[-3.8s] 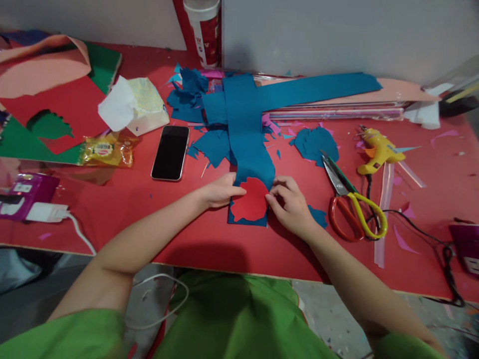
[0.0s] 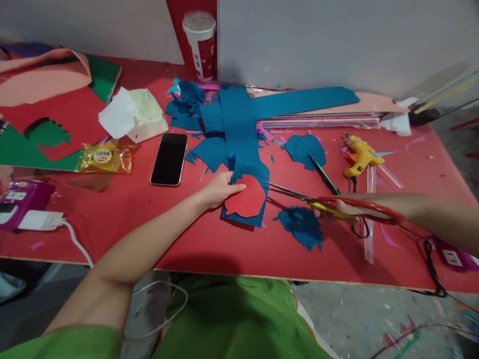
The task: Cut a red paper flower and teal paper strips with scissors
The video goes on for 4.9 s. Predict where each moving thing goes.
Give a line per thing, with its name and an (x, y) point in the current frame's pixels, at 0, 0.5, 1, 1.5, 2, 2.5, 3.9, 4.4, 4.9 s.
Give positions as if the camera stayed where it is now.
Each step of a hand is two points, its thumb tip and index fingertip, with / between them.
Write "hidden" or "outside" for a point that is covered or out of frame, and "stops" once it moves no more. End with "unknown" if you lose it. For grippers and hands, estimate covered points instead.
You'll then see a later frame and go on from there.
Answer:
scissors with red and yellow handles: hidden (313, 200) (308, 200) (307, 199) (305, 199) (304, 200) (315, 216) hidden hidden

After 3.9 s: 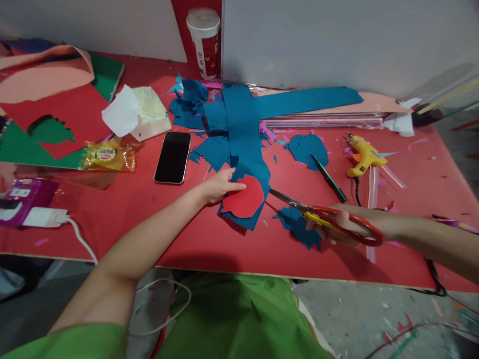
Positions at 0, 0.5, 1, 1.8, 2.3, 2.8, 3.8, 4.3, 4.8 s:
red paper flower with teal backing: (244, 198) (244, 199) (244, 200) (243, 198) (243, 198) (244, 198) (243, 199) (243, 200) (247, 212)
scissors with red and yellow handles: (319, 215) hidden hidden (289, 189) (288, 190) (288, 189) (291, 190) (311, 181) (294, 183)
left hand: (250, 187)/(250, 175) (249, 188)/(250, 173) (249, 187)/(252, 175) (249, 187)/(253, 170) (250, 186)/(254, 167) (250, 186)/(253, 168) (250, 188)/(255, 170) (249, 188)/(253, 173) (258, 204)/(255, 198)

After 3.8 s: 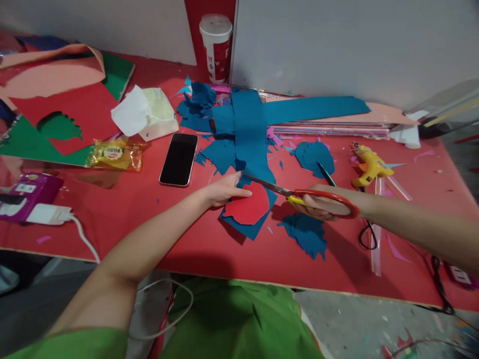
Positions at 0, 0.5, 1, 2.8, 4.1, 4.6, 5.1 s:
red paper flower with teal backing: (249, 204) (249, 205) (253, 218) (282, 185) (274, 160) (262, 137) (268, 147)
scissors with red and yellow handles: (299, 197) (320, 190) (303, 191) hidden (304, 189) (293, 191) (294, 193)
wide teal paper strip: (251, 138) (267, 94) stops
left hand: (257, 193)/(261, 175) (256, 194)/(259, 178) (265, 210)/(262, 204) (291, 171)/(292, 167) (277, 151)/(270, 155) (263, 126)/(260, 124) (266, 134)/(258, 141)
right hand: (299, 199)/(309, 215) (335, 192)/(317, 198) (292, 196)/(288, 202) unknown

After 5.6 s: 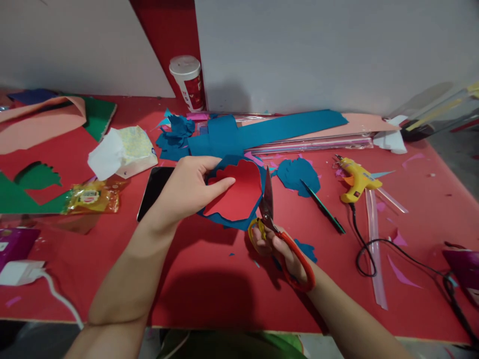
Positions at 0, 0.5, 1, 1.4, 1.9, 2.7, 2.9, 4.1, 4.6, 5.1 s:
red paper flower with teal backing: (236, 192) (238, 192) (240, 191) (242, 190) (248, 190) (249, 190) (249, 189) (248, 189) stops
scissors with red and yellow handles: (271, 231) (272, 229) (273, 228) (274, 227) stops
left hand: (233, 181)/(228, 186) (236, 180)/(230, 184) (238, 179)/(232, 183) (241, 179)/(239, 178) (246, 179)/(245, 176) stops
right hand: (271, 238)/(264, 245) (272, 236)/(264, 243) (273, 234)/(265, 242) (276, 234)/(267, 244) (281, 232)/(269, 242) (283, 230)/(273, 244) (285, 231)/(273, 244) (282, 231)/(273, 245) stops

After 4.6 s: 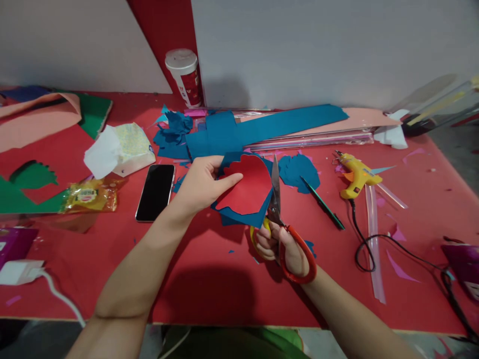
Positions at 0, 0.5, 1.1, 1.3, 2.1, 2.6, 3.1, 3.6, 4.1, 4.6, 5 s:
scissors with red and yellow handles: (275, 220) (275, 221) (273, 221) (272, 222) (271, 221) (270, 221) (265, 222) (265, 222) (268, 223) stops
left hand: (245, 176)/(246, 170) (243, 174)/(245, 170) (239, 174)/(243, 166) (238, 174)/(243, 165) (236, 175)/(238, 166) (237, 175)/(245, 161) (233, 175)/(237, 162) stops
right hand: (280, 226)/(271, 241) (279, 226)/(271, 241) (276, 227)/(270, 242) (275, 227)/(270, 243) (271, 229)/(267, 244) (272, 230)/(266, 245) (273, 231)/(256, 245) (271, 232)/(256, 246) (271, 231)/(260, 249) (273, 231)/(264, 250) (273, 232)/(264, 249)

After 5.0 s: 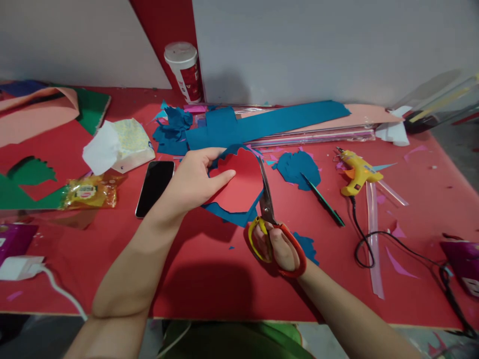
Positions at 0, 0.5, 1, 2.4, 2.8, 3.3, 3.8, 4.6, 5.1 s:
red paper flower with teal backing: (238, 182) (230, 181) (227, 180) (230, 191) (232, 194) (235, 195) (237, 196) stops
scissors with red and yellow handles: (269, 219) (267, 216) (262, 210) (263, 220) (264, 220) (265, 220) stops
left hand: (235, 172)/(241, 157) (230, 171)/(233, 160) (226, 168)/(230, 159) (229, 180)/(230, 150) (233, 181)/(234, 152) (235, 184)/(239, 156) (237, 184)/(241, 157) stops
right hand: (273, 228)/(265, 245) (265, 225)/(256, 233) (261, 216)/(244, 217) (278, 231)/(242, 225) (279, 230)/(250, 236) (281, 229)/(254, 236) (284, 229)/(258, 242) (285, 226)/(257, 240) (284, 225)/(251, 234)

